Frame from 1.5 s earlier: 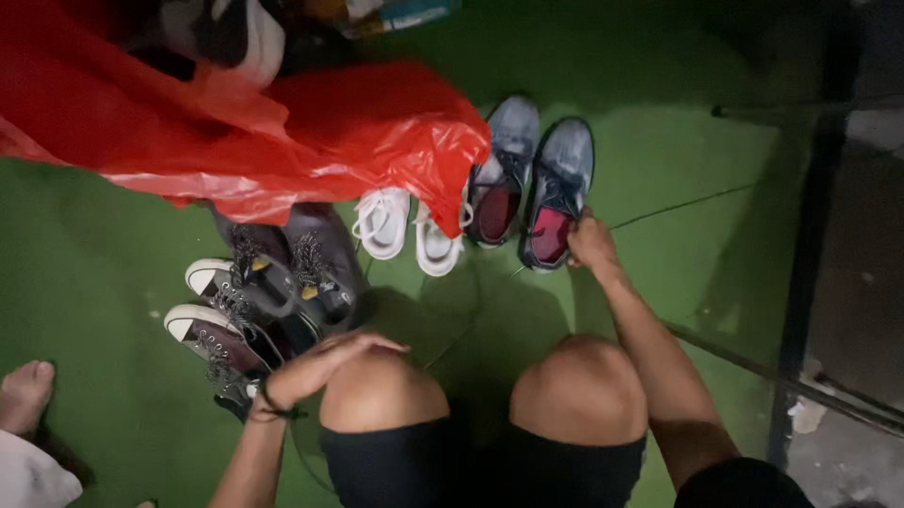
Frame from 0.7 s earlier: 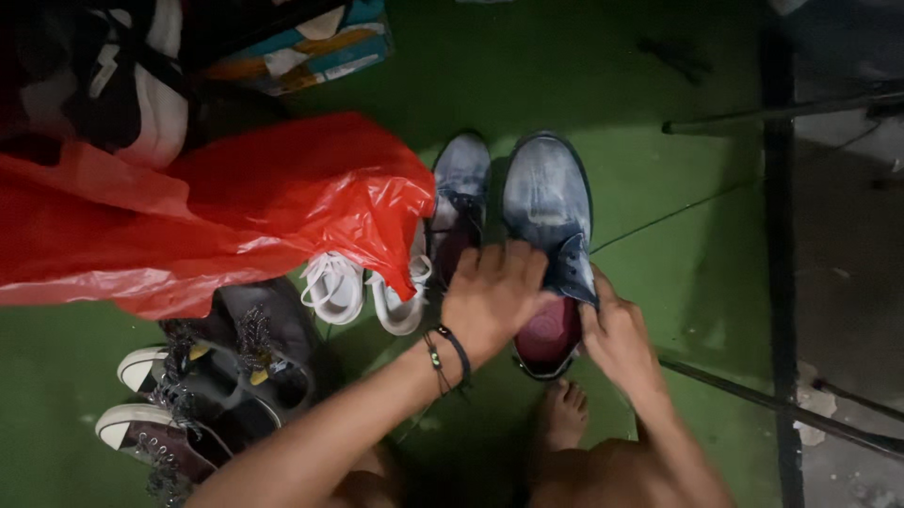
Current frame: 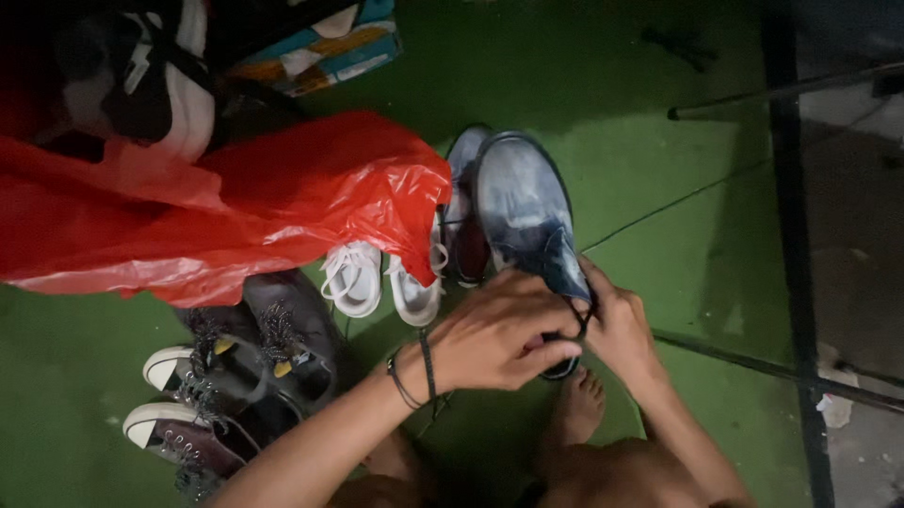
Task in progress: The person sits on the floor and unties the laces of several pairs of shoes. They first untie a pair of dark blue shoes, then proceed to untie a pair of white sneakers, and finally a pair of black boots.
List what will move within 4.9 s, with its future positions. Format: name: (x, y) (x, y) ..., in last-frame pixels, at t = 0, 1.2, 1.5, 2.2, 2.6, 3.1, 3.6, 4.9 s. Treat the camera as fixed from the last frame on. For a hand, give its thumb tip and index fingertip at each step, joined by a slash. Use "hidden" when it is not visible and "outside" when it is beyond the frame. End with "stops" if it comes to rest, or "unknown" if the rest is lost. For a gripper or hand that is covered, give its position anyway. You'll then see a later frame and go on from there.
dark blue shoe with red insole: (528, 237) (544, 266) (563, 246) (584, 238) (574, 245) (568, 247) (558, 248) (551, 271)
black shoelace: (572, 310) (555, 297) (565, 265) (571, 278) (559, 279) (558, 278) (557, 280) (536, 293)
left hand: (574, 357)/(575, 345) (661, 346)/(645, 342) (658, 320)/(645, 322) (573, 284)/(564, 286) (565, 301)/(549, 292) (551, 299)/(558, 289) (578, 335)/(567, 321) (534, 292)/(535, 286)
right hand: (576, 306)/(572, 262) (563, 308)/(567, 291) (608, 331)/(635, 292) (626, 320)/(626, 289) (611, 317)/(608, 289) (612, 314)/(608, 287) (610, 316)/(602, 289) (594, 329)/(589, 300)

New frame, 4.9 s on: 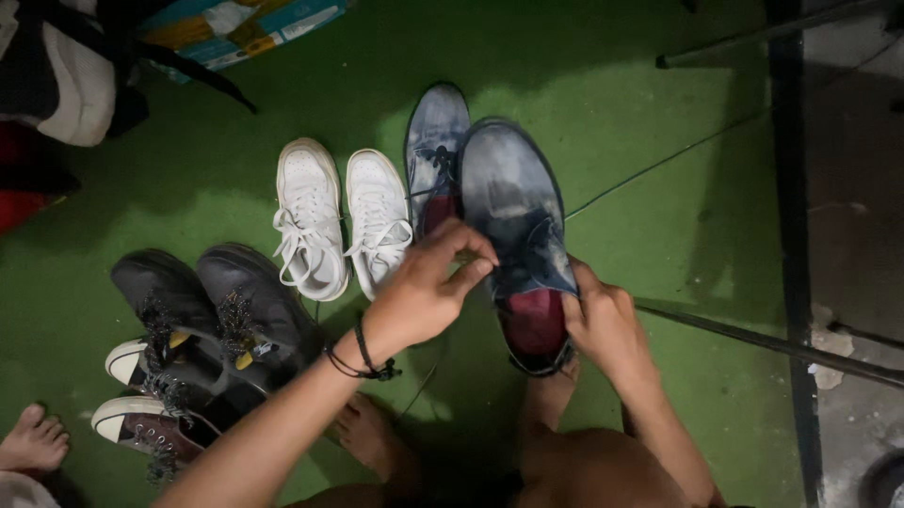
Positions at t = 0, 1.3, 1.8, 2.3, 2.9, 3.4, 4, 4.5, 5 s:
dark blue shoe with red insole: (520, 243) (509, 226) (499, 248) (493, 250) (492, 179) (514, 227) (536, 208) (525, 215) (485, 240)
black shoelace: (511, 265) (502, 259) (508, 244) (521, 277) (534, 269) (543, 263) (478, 260) (508, 245) (461, 268)
left hand: (489, 271)/(490, 264) (548, 342)/(538, 350) (498, 288)/(511, 276) (503, 304)/(545, 293) (648, 271)/(598, 241) (507, 294)/(493, 286) (434, 318)/(439, 310) (488, 274)/(472, 240) (483, 281)/(470, 289)
right hand: (566, 304)/(562, 272) (564, 294)/(557, 259) (551, 308)/(545, 277) (541, 299)/(537, 284) (579, 314)/(585, 320) (582, 297)/(578, 284) (597, 263)/(592, 236) (581, 276)/(581, 243) (547, 295)/(540, 263)

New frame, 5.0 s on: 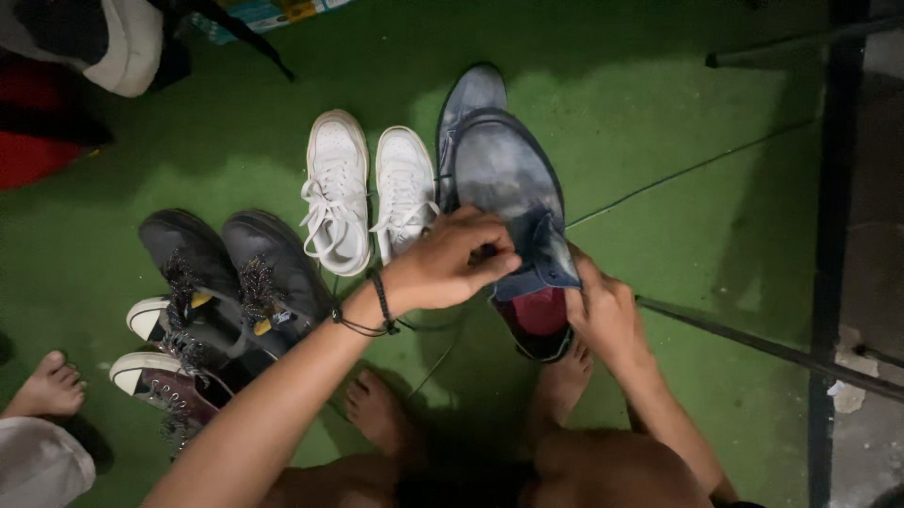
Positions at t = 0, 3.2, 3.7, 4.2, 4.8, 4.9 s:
dark blue shoe with red insole: (518, 226) (521, 201) (525, 183) stops
black shoelace: (494, 251) (435, 384) (519, 284) (511, 317) (626, 259) (638, 245)
left hand: (516, 266)/(501, 273) (437, 410)/(378, 317) (502, 320)/(498, 299) (474, 295)/(495, 282) (586, 324)/(584, 293) (594, 329)/(584, 344)
right hand: (571, 289)/(567, 257) (613, 147)/(629, 172) unknown

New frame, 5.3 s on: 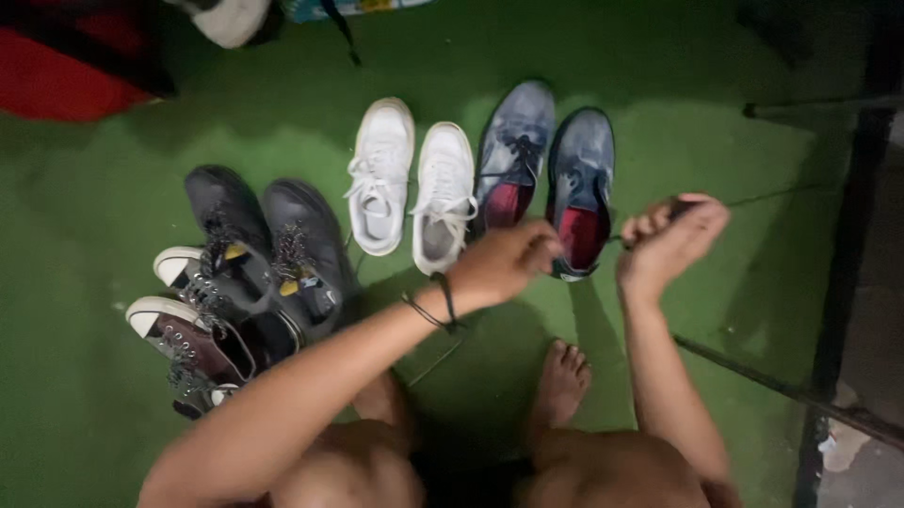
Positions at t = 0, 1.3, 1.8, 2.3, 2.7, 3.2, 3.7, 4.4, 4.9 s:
dark blue shoe with red insole: (581, 190) (592, 174) (593, 184) stops
dark blue shoe with red insole: (511, 158) (522, 214) (521, 213) (522, 218) (527, 222) (524, 206) (525, 216) (529, 223) (529, 224)
black shoelace: (517, 148) (517, 148) (526, 235) (531, 254) (531, 239) (525, 227) (535, 233) (540, 238) (533, 241)
left hand: (556, 249)/(564, 257) (528, 257)/(527, 245) (531, 261)/(517, 234) (521, 332)/(501, 339) (459, 307)/(452, 312) (552, 260)/(536, 249) (538, 240)/(542, 233) (521, 275)/(531, 259) (501, 279)/(501, 276)
right hand: (712, 217)/(680, 213) (578, 259)/(587, 254) (537, 276)/(546, 279) (548, 305)/(550, 303) (550, 315)/(552, 314) (521, 314)/(522, 315) (537, 251)/(539, 235) (559, 269)/(558, 270) (647, 321)/(649, 333)

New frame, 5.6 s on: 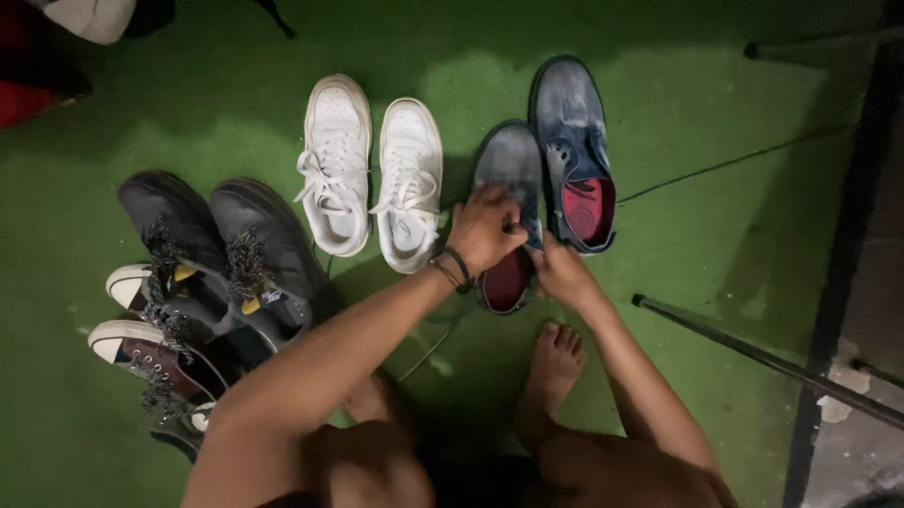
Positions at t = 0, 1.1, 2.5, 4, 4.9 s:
dark blue shoe with red insole: (508, 212) (497, 256) (479, 276) (513, 278) (537, 332)
black shoelace: (511, 226) (458, 257) (576, 324) (456, 245) (452, 200)
left hand: (536, 238)/(518, 229) (524, 274)/(526, 270) (570, 291)/(551, 289) (405, 254)/(403, 241) unknown
right hand: (533, 263)/(534, 260) (540, 309)/(538, 301) (558, 313)/(575, 278) (558, 321)/(556, 308) (605, 347)/(575, 326)

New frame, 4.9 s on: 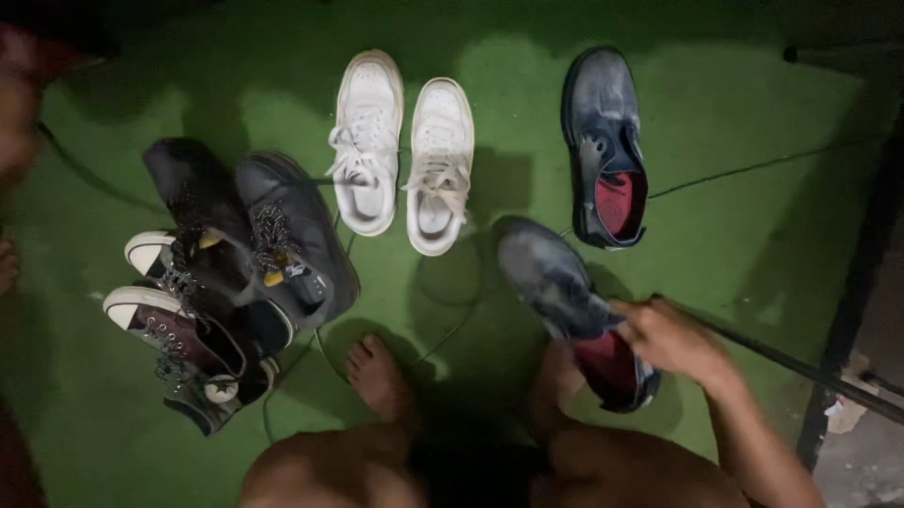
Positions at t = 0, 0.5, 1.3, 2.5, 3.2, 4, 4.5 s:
dark blue shoe with red insole: (605, 147) (605, 147) (605, 147) (605, 147) (608, 127) (680, 138) (680, 138)
dark blue shoe with red insole: (579, 313) (469, 264) (469, 264) (526, 141) (606, 132) stops
white sneaker: (439, 167) (439, 167) (439, 167) (439, 167) (447, 160) (472, 217) (467, 224)
black shoelace: (518, 168) (526, 127) (628, 287) (524, 198) hidden hidden hidden
right hand: (632, 338)/(601, 317) (563, 189)/(554, 157) (687, 233)/(667, 233) (524, 225)/(526, 222) (552, 212)/(596, 197) (563, 238)/(576, 222) (582, 226)/(581, 246)

